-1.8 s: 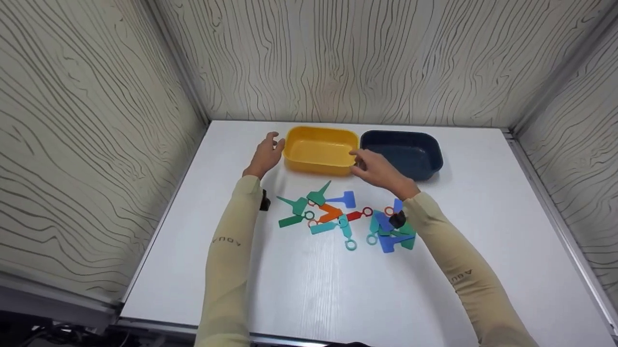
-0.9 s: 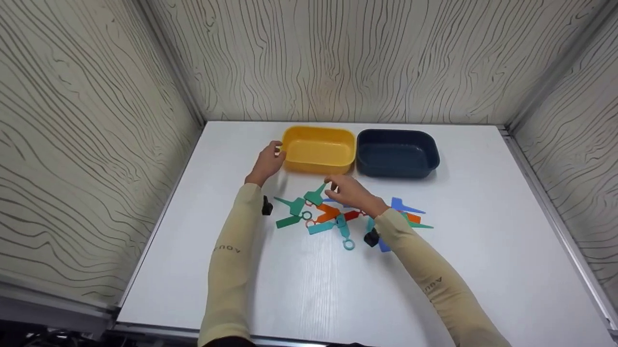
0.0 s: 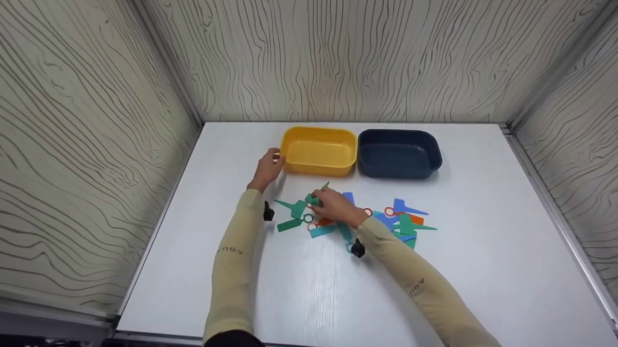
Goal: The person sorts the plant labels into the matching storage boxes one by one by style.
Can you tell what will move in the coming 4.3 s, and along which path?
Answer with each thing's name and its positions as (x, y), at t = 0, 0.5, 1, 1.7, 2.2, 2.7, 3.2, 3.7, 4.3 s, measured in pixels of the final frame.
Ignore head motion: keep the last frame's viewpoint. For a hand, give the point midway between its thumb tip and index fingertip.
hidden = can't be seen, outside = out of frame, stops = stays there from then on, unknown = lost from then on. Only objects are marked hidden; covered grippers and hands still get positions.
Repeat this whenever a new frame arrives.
green T-shaped plant label: (296, 208) (296, 207) (296, 207) (298, 204) (304, 198) (318, 184) (335, 169) (360, 151) (381, 143)
right hand: (318, 212) (306, 215) (304, 215) (307, 212) (311, 207) (327, 192) (346, 177) (370, 159) (390, 150)

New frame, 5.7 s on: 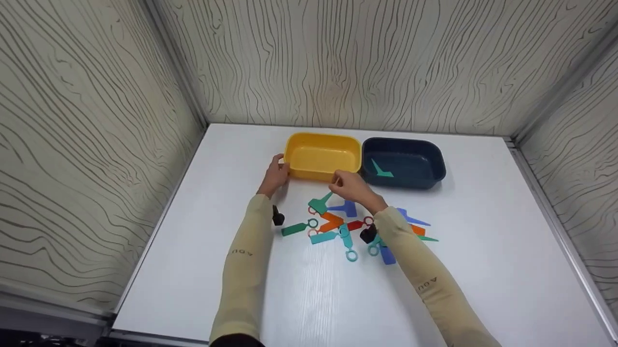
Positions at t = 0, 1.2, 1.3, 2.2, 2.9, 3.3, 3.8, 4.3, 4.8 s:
green T-shaped plant label: (320, 204) (314, 204) (314, 204) (324, 194) (341, 179) (355, 167) (372, 158) (388, 156) (392, 171)
right hand: (338, 194) (319, 213) (320, 213) (329, 208) (350, 187) (366, 172) (384, 161) (400, 158) (412, 157)

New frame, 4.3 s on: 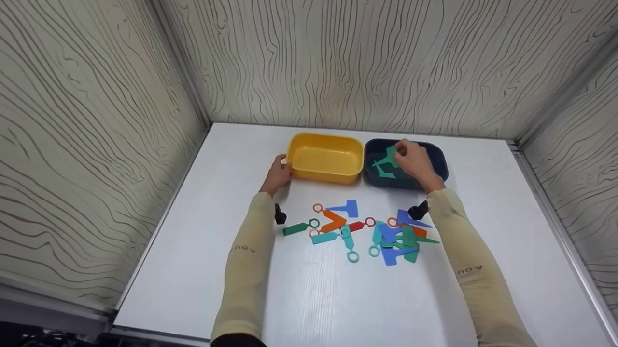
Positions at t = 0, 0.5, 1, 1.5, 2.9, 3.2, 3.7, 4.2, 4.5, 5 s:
green T-shaped plant label: (390, 157) (393, 171) stops
blue T-shaped plant label: (350, 208) (350, 208) (350, 208) (350, 208) (348, 207) (348, 207) (346, 206) (347, 201) (349, 196) (361, 185)
right hand: (403, 159) (414, 159) (392, 174) (356, 193) (357, 216) (356, 216) (355, 212) (352, 206) (354, 201) (367, 188)

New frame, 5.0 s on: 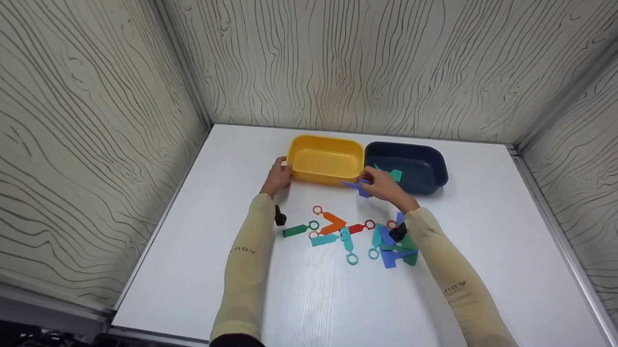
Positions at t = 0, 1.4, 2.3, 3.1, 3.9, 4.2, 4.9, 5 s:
blue T-shaped plant label: (361, 187) (404, 163) (403, 178) stops
right hand: (367, 191) (413, 167) (399, 177) (384, 194) (387, 231) (385, 237) (387, 243) (387, 243)

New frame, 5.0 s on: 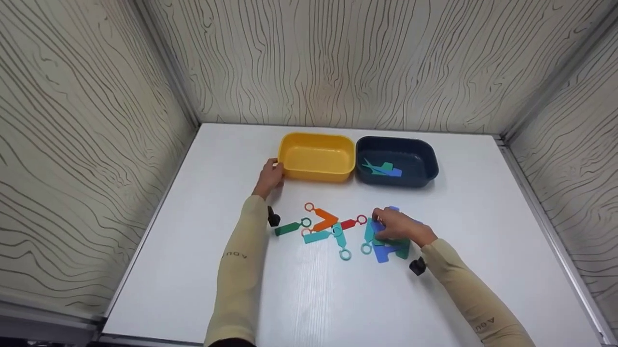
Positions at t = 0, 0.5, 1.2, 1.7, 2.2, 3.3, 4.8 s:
blue T-shaped plant label: (379, 227) (377, 226) (373, 223) (371, 218) (384, 199) (391, 157) (384, 172)
right hand: (380, 237) (379, 235) (376, 234) (372, 227) (385, 208) (396, 167) (398, 204)

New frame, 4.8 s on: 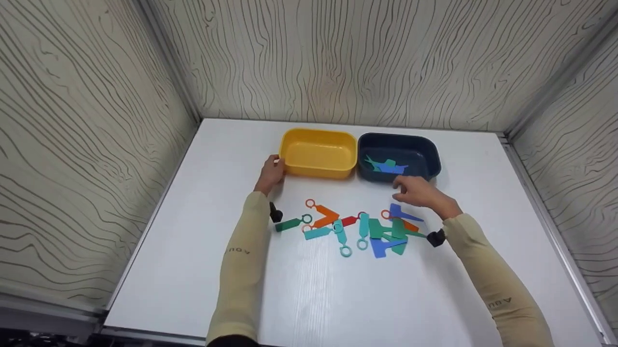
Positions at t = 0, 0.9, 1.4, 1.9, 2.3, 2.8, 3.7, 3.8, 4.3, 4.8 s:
green T-shaped plant label: (401, 230) (398, 229) (398, 228) (397, 227) (398, 223) (399, 219) (397, 171) (396, 169) (389, 156) (374, 165)
right hand: (399, 202) (401, 236) (400, 236) (401, 237) (401, 230) (402, 216) (402, 168) (401, 165) (394, 153) (391, 146)

